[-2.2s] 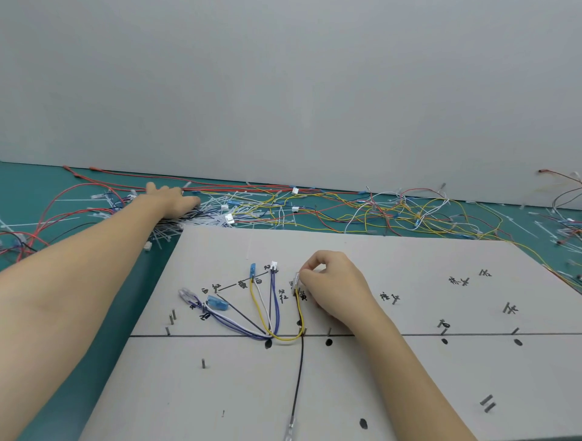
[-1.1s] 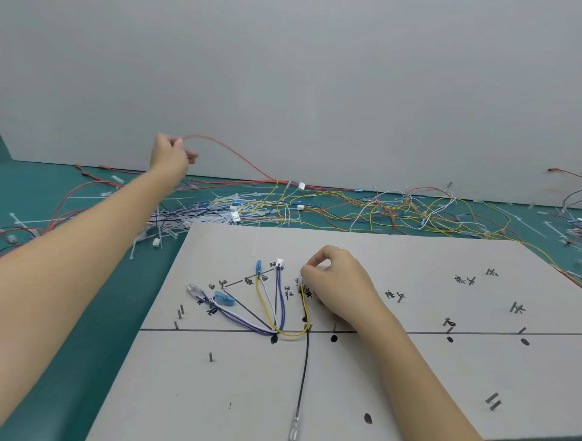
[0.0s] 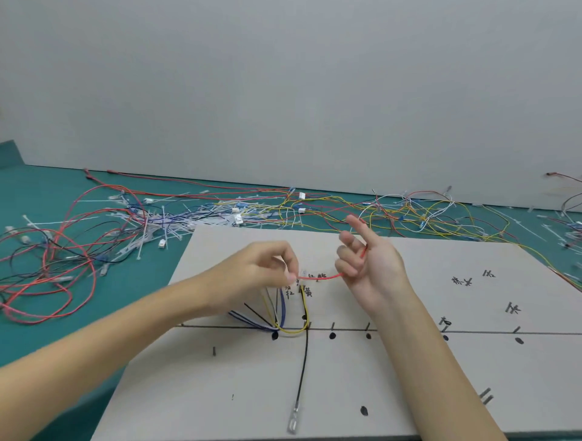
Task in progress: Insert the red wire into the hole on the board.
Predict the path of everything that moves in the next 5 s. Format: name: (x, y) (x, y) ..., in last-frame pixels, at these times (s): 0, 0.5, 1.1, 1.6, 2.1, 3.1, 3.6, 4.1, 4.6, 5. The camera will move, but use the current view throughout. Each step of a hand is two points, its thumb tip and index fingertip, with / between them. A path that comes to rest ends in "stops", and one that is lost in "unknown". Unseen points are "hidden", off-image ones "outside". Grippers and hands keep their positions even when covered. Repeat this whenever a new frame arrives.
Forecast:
long red wire with blue and red terminals: (362, 255) (331, 275) (364, 332) (450, 346) (453, 344) (390, 383) (401, 366) (396, 252) (389, 241) (379, 235)
left hand: (295, 277)/(293, 279) (282, 202)/(277, 220) (335, 301)/(299, 332) (270, 237)/(269, 275) (247, 246)/(206, 274) (181, 307)/(183, 305) (183, 314)/(191, 304) (183, 304)/(208, 316) (181, 305)/(205, 318) (198, 316)/(203, 317)
right hand: (354, 221)/(344, 217) (331, 261)/(293, 251) (320, 222)/(293, 232) (317, 255)/(316, 302) (297, 293)/(298, 326) (293, 336)/(293, 362) (307, 332)/(291, 326) (328, 269)/(306, 264) (339, 212)/(308, 232) (371, 209)/(357, 216)

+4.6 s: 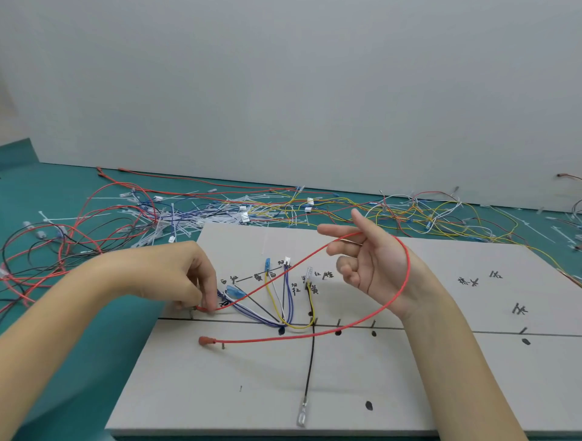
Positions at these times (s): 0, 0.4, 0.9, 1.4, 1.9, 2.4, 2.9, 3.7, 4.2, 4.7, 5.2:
long red wire with blue and red terminals: (396, 239) (386, 233) (388, 244) (382, 256) (377, 260) (389, 319) (378, 326) (378, 303) (379, 334) (375, 325) (368, 338)
left hand: (191, 299)/(214, 312) (207, 310)/(212, 312) (220, 315)/(218, 309) (220, 315)/(218, 310) (216, 319)/(217, 311) (202, 307)/(209, 303) (198, 306)/(208, 304) (185, 309)/(205, 304) (247, 303)/(242, 304) (278, 320)/(281, 322) (290, 326)/(290, 316)
right hand: (346, 211)/(315, 230) (378, 208)/(364, 215) (392, 236)/(380, 228) (379, 240)/(401, 252) (390, 245)/(376, 255) (428, 282)/(422, 306) (422, 288)/(419, 319) (461, 301)/(444, 295) (463, 303)/(448, 289) (449, 319)/(457, 294) (440, 319)/(439, 301)

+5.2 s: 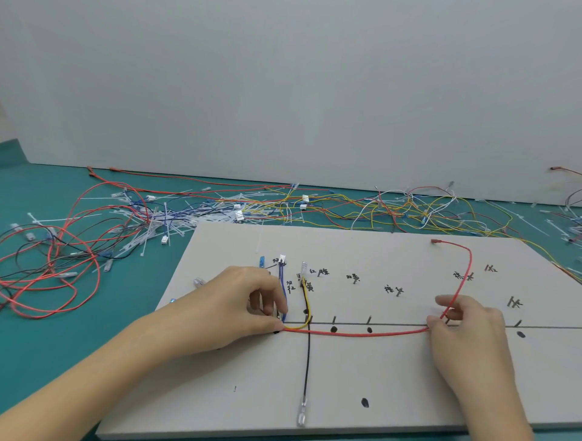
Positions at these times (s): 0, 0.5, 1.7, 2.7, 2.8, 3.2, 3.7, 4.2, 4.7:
long red wire with blue and red terminals: (364, 335) (361, 327) (302, 311) (294, 319) stops
white wiring board with pegs: (369, 313) (369, 313) (316, 305) stops
left hand: (285, 324)/(285, 314) (284, 320)/(281, 324) (235, 308)/(229, 298) (390, 321)/(392, 314) (396, 321)/(403, 312) (389, 320)/(414, 307) (400, 323)/(416, 306) stops
right hand: (436, 314)/(435, 297) (441, 317)/(427, 312) (385, 297)/(380, 301) (427, 309)/(421, 285) (436, 311)/(427, 284) (455, 313)/(434, 293) (461, 309)/(439, 286) (467, 310)/(444, 281) (454, 292)/(442, 278)

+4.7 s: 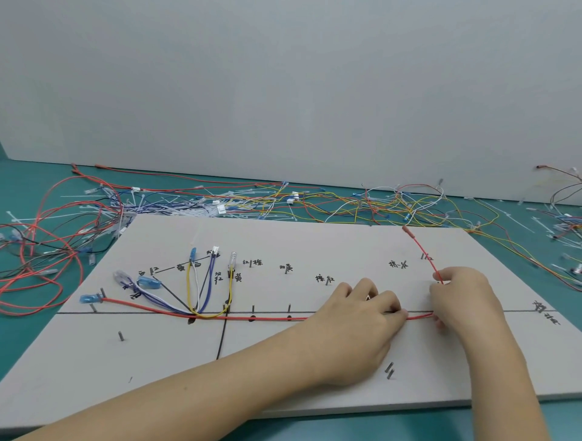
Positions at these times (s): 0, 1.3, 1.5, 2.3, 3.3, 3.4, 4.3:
yellow, blue and black wire harness: (211, 316) (211, 316) (211, 316) (211, 316) (212, 306) (212, 301) (213, 315)
left hand: (389, 321)/(406, 299) (388, 322)/(405, 300) (389, 321)/(407, 298) (306, 269)/(320, 248) (236, 261)/(237, 265) (237, 267)/(240, 270) (232, 277)/(238, 274)
right hand: (442, 289)/(431, 275) (433, 268)/(427, 261) (434, 268)/(422, 262) (366, 250)/(362, 254) (319, 276)/(329, 285) (319, 275)/(331, 285) (323, 273)/(338, 284)

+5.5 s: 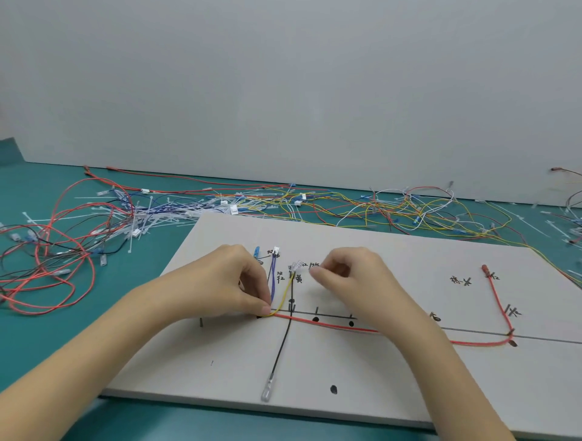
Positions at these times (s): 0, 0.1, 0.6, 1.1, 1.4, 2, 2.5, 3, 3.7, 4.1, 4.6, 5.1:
white wiring board with pegs: (368, 310) (368, 311) (368, 311) (368, 311) (368, 311) (368, 311) (368, 311) (368, 311) (368, 311) (368, 309) (378, 303) (378, 302)
yellow, blue and black wire harness: (278, 309) (279, 310) (282, 314) (281, 313) (280, 312) (284, 311) (282, 314) (281, 315) (282, 314) (282, 313) (296, 308) (295, 308)
left hand: (273, 309)/(269, 307) (274, 309)/(275, 309) (275, 310)/(290, 308) (267, 312)/(287, 307) (266, 311)/(286, 303) (273, 311)/(282, 304) (263, 308)/(276, 303) (259, 305)/(270, 304) (271, 307)/(268, 304) (266, 307)/(265, 305) (284, 303)/(282, 304) (285, 280)/(285, 292)
right hand: (309, 265)/(321, 282) (286, 270)/(305, 289) (287, 286)/(301, 292) (291, 288)/(304, 297) (291, 283)/(299, 295) (291, 287)/(298, 299) (282, 289)/(301, 296) (289, 269)/(304, 286) (344, 266)/(357, 282) (340, 267)/(355, 281) (350, 262)/(364, 275) (352, 265)/(366, 276)

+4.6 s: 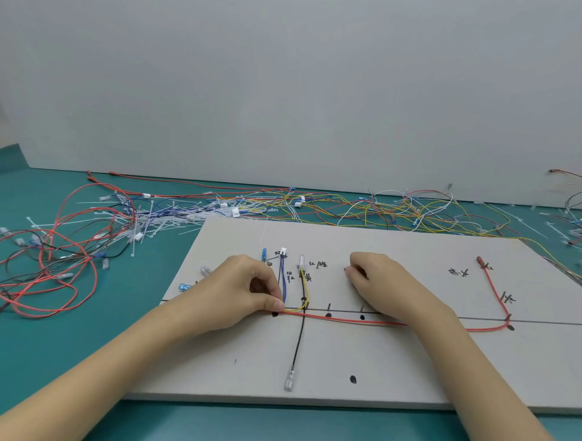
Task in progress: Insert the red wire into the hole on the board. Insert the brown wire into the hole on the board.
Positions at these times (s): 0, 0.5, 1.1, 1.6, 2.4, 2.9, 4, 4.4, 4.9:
joined brown and red wire with blue terminal: hidden hidden hidden (90, 256) (173, 229) (259, 251) (274, 233) (292, 224) (304, 234)
tangle of red and black wires: (59, 262) (59, 262) (59, 262) (49, 262) (61, 278) (81, 288) (71, 292) (63, 302) (60, 308)
left hand: (283, 305)/(281, 306) (284, 282)/(284, 294) (226, 241)/(234, 230) (133, 238)/(133, 225) (176, 222)/(195, 221) (246, 256)/(254, 257) (219, 239)/(220, 229) (166, 232)/(173, 222) (211, 216)/(201, 232)
right hand: (349, 264)/(363, 277) (350, 267)/(365, 277) (370, 236)/(361, 267) (349, 253)/(341, 249) (355, 258)/(342, 255) (270, 240)/(257, 263) (341, 211)/(348, 229) (398, 205)/(404, 214) (379, 212)/(387, 224)

